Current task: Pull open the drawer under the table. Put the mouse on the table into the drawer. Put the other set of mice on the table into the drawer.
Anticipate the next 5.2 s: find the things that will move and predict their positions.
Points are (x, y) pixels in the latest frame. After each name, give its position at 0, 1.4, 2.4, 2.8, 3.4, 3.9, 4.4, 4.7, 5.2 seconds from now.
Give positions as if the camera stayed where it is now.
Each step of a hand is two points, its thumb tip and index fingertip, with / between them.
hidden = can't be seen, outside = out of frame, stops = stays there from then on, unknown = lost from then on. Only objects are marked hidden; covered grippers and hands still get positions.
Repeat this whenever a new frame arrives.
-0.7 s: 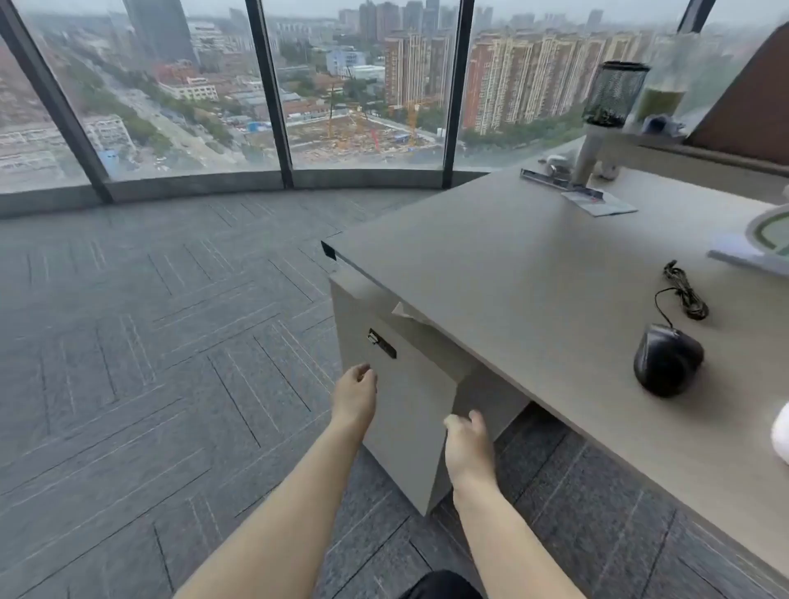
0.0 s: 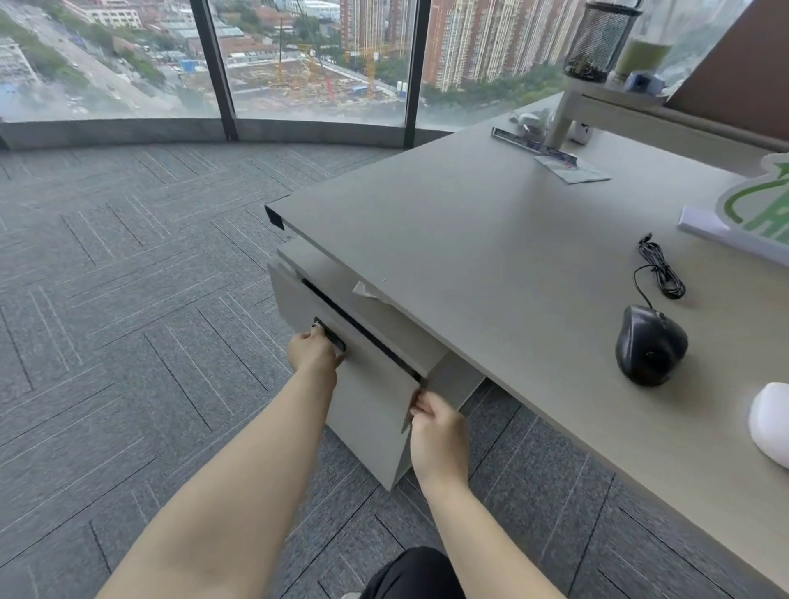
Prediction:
light wooden drawer: (345, 342) (255, 420) stops
black wired mouse: (650, 345) (650, 345) (512, 149) (225, 334) (251, 401) (249, 422) stops
white wireless mouse: (773, 422) hidden (671, 294) (307, 359) (325, 379) (336, 392) stops
black wired mouse: hidden outside outside outside outside outside outside outside (767, 271)
left hand: (320, 329)/(326, 330) (501, 365)/(500, 343) (516, 190)/(474, 97) (229, 345)/(201, 315) (270, 412)/(238, 394) (656, 353)/(651, 325) outside outside (663, 299)/(703, 180)
right hand: (418, 417)/(405, 394) (762, 417)/(763, 382) (621, 312)/(660, 223) (302, 369)/(311, 333) (312, 367)/(320, 343) outside outside outside outside

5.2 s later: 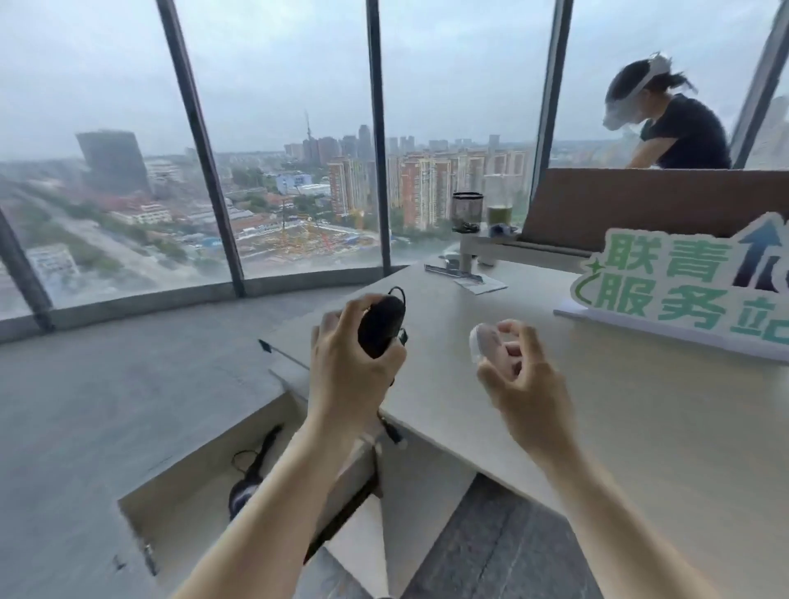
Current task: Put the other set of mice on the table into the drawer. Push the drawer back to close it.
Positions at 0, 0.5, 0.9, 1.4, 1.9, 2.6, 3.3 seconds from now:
light wooden drawer: (234, 494) (234, 494) (234, 494) (234, 494) (227, 515) (282, 460) (323, 429)
black wired mouse: (380, 325) (188, 457) (190, 509) (193, 570) (193, 570) (193, 570) hidden
white wireless mouse: (491, 351) (258, 449) (256, 468) (254, 494) (252, 521) hidden hidden
left hand: (397, 343)/(391, 300) (203, 465)/(188, 442) (213, 553)/(198, 533) (150, 479)/(152, 468) (100, 581)/(140, 565) (242, 474)/(262, 470) (309, 423)/(322, 419)
right hand: (478, 363)/(490, 328) (257, 461)/(272, 436) (270, 511)/(282, 480) (230, 508)/(234, 522) outside (296, 524)/(311, 534) (363, 454)/(387, 448)

